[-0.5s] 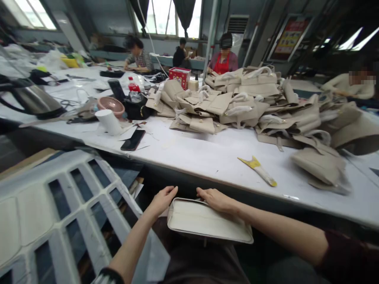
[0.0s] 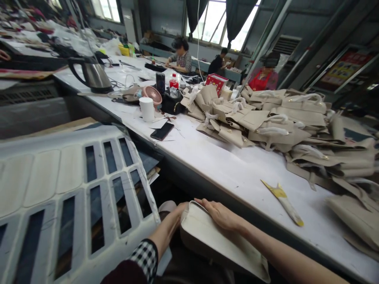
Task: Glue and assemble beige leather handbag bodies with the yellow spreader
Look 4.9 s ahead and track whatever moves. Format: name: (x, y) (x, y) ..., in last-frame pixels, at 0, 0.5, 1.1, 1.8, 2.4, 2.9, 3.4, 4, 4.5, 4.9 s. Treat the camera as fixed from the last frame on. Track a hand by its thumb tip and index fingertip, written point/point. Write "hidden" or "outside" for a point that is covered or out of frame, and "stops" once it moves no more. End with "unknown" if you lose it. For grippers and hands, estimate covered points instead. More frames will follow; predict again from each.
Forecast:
beige leather handbag body: (220, 242) (222, 243) (224, 234) (231, 235) (224, 233) (224, 231) (214, 230) (227, 234) (227, 234) (224, 232)
right hand: (203, 199)/(194, 201) (202, 206)/(195, 199) (253, 230)/(237, 224) (261, 213)/(252, 212) unknown

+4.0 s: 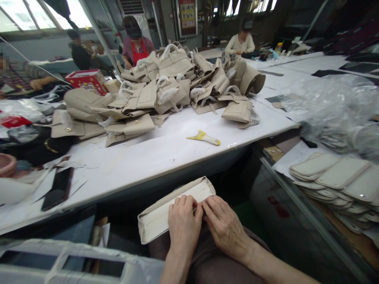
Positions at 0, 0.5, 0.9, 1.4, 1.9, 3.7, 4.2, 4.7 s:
beige leather handbag body: (175, 208) (175, 208) (171, 210) (172, 211) (170, 211) (184, 208) (180, 202) (182, 203)
yellow glue spreader: (204, 138) (204, 138) (204, 138) (204, 138) (204, 138) (219, 178) hidden hidden
left hand: (197, 203)/(197, 211) (178, 217)/(179, 223) (164, 226)/(166, 229) (151, 237)/(151, 238) (145, 237)/(131, 227) (222, 171)/(223, 191) (210, 194)/(220, 194) (206, 194)/(218, 194)
right hand: (209, 216)/(200, 203) (194, 228)/(186, 214) (180, 239)/(170, 227) (172, 248)/(160, 237) (163, 250)/(152, 239) (204, 185)/(199, 194) unknown

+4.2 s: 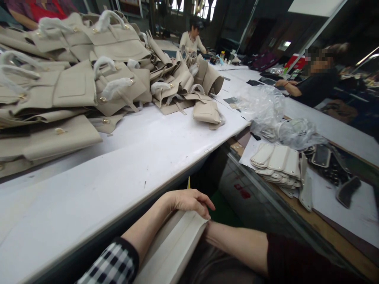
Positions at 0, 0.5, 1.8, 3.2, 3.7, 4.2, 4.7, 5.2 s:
beige leather handbag body: (172, 249) (174, 249) (176, 246) (177, 253) (183, 245) (180, 254) (176, 255) (176, 254)
yellow glue spreader: hidden hidden (219, 232) (213, 209) (202, 200) (193, 193) (202, 187) (203, 193)
left hand: (209, 221)/(215, 214) (204, 223)/(213, 213) (208, 218)/(212, 200) (194, 202)/(196, 203) (191, 201)/(192, 212) (194, 201)/(192, 216) (195, 204)/(179, 188) (195, 203)/(191, 192)

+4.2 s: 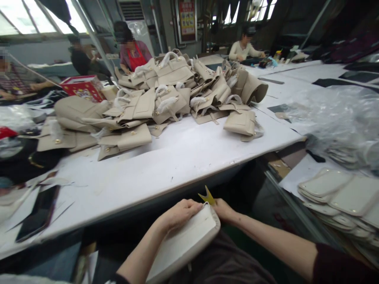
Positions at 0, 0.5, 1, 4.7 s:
beige leather handbag body: (184, 243) (182, 244) (181, 243) (184, 234)
yellow glue spreader: (210, 200) (217, 196) (217, 202) (133, 242)
left hand: (204, 205)/(202, 218) (206, 208)/(196, 190) (205, 207)/(206, 197) (107, 266)/(127, 253)
right hand: (207, 202)/(211, 207) (211, 195)/(220, 198) (200, 196)/(211, 191) (106, 275)/(126, 249)

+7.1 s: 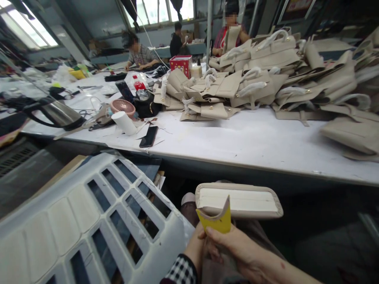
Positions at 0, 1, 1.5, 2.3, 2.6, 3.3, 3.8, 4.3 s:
beige leather handbag body: (239, 201) (239, 201) (239, 201) (239, 199) (240, 200) (242, 200) (246, 199) (247, 199)
yellow glue spreader: (217, 227) (202, 221) (201, 216) (203, 217) (205, 218) (209, 217) (215, 214) (223, 214)
right hand: (207, 227)/(202, 236) (196, 208)/(187, 220) (195, 204)/(186, 216) (196, 204)/(189, 218) (199, 205)/(189, 219) (199, 205)/(194, 223) (211, 203)/(201, 219) (226, 209)/(214, 224)

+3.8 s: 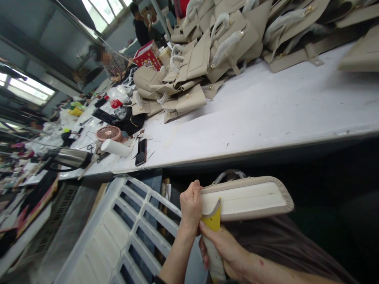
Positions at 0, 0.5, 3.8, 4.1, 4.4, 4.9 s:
beige leather handbag body: (244, 199) (242, 200) (232, 198) stops
yellow glue spreader: (211, 225) (216, 227) (278, 113) stops
beige studded base panel: hidden hidden hidden hidden (261, 190) (238, 214)
left hand: (197, 182)/(204, 192) (186, 179)/(197, 184) unknown
right hand: (200, 219)/(198, 233) (210, 230)/(209, 240) unknown

